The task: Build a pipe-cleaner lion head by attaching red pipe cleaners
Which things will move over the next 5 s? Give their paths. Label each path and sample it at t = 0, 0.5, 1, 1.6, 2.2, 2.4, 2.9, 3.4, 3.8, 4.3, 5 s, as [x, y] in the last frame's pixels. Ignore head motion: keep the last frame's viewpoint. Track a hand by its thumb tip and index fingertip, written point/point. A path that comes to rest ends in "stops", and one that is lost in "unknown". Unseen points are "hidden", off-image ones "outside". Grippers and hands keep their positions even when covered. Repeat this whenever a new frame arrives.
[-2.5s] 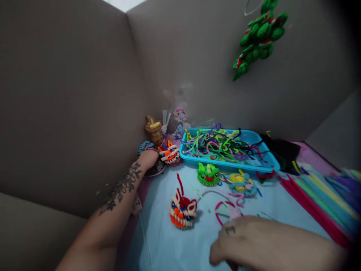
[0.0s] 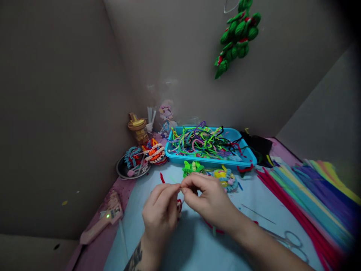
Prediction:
small shiny bead: hidden hidden hidden hidden hidden hidden hidden [178, 192] hidden hidden [166, 190]
left hand: [173, 193]/[181, 188] [172, 193]/[181, 189] [168, 196]/[175, 195] [172, 196]/[181, 195] [167, 195]/[176, 191] [168, 195]/[175, 193] [172, 194]/[179, 195] [173, 193]/[178, 195] [171, 196]/[179, 200] [170, 193]/[175, 190] [166, 184]/[169, 194]
right hand: [186, 189]/[184, 196] [182, 190]/[180, 194] [178, 193]/[173, 200] [184, 197]/[182, 202] [177, 191]/[173, 198] [178, 192]/[173, 201] [182, 194]/[179, 202] [183, 194]/[180, 203] [184, 196]/[180, 205] [184, 195]/[180, 202] [194, 183]/[191, 195]

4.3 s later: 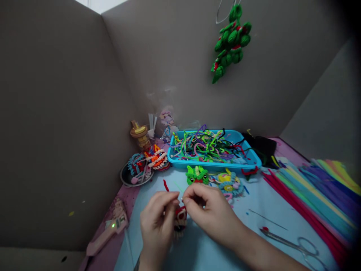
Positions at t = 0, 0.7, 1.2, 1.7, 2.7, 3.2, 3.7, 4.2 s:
red, orange and cream pipe-cleaner lion head: [179, 220] [179, 220] [179, 220] [162, 226] [167, 213] [165, 214] [164, 220] [160, 215]
small shiny bead: hidden [170, 197] [127, 189] [154, 174] [167, 194] [167, 195] hidden hidden
left hand: [174, 200]/[179, 197] [169, 191]/[173, 202] [134, 185]/[136, 190] [154, 171]/[155, 176] [166, 190]/[168, 196] [166, 190]/[167, 197] [167, 193]/[169, 201] [167, 191]/[167, 197]
right hand: [188, 201]/[185, 209] [198, 190]/[196, 202] [189, 189]/[193, 196] [168, 192]/[166, 190] [171, 201]/[175, 209] [169, 202]/[175, 210] [170, 204]/[175, 211] [169, 201]/[173, 202]

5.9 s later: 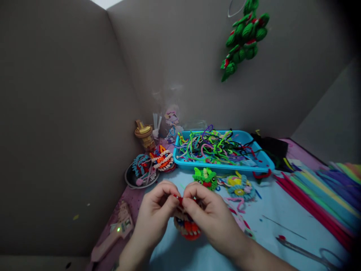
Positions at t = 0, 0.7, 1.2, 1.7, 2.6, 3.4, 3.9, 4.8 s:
red, orange and cream pipe-cleaner lion head: [188, 224] [191, 227] [188, 224] [189, 225] [179, 223] [177, 231] [174, 227] [173, 224]
left hand: [179, 194]/[178, 201] [179, 196]/[179, 203] [178, 196]/[179, 202] [181, 198]/[181, 204] [173, 196]/[180, 203] [165, 197]/[174, 204] [169, 199]/[175, 208] [169, 195]/[173, 186]
right hand: [181, 196]/[187, 208] [181, 196]/[187, 208] [180, 197]/[187, 207] [181, 198]/[188, 212] [179, 202]/[179, 204] [181, 208]/[176, 212] [179, 207]/[175, 206] [176, 205]/[176, 209]

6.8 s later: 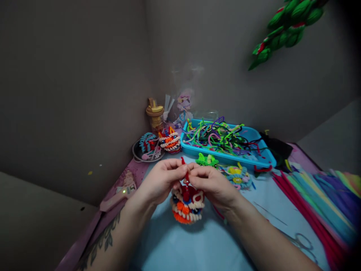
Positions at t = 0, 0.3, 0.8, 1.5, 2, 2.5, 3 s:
small shiny bead: [187, 181] [186, 176] [186, 175] [186, 174] [186, 173] [186, 175] [185, 176]
left hand: [192, 168]/[185, 177] [189, 164]/[181, 172] [186, 161]/[180, 169] [187, 163]/[181, 172] [187, 161]/[178, 170] stops

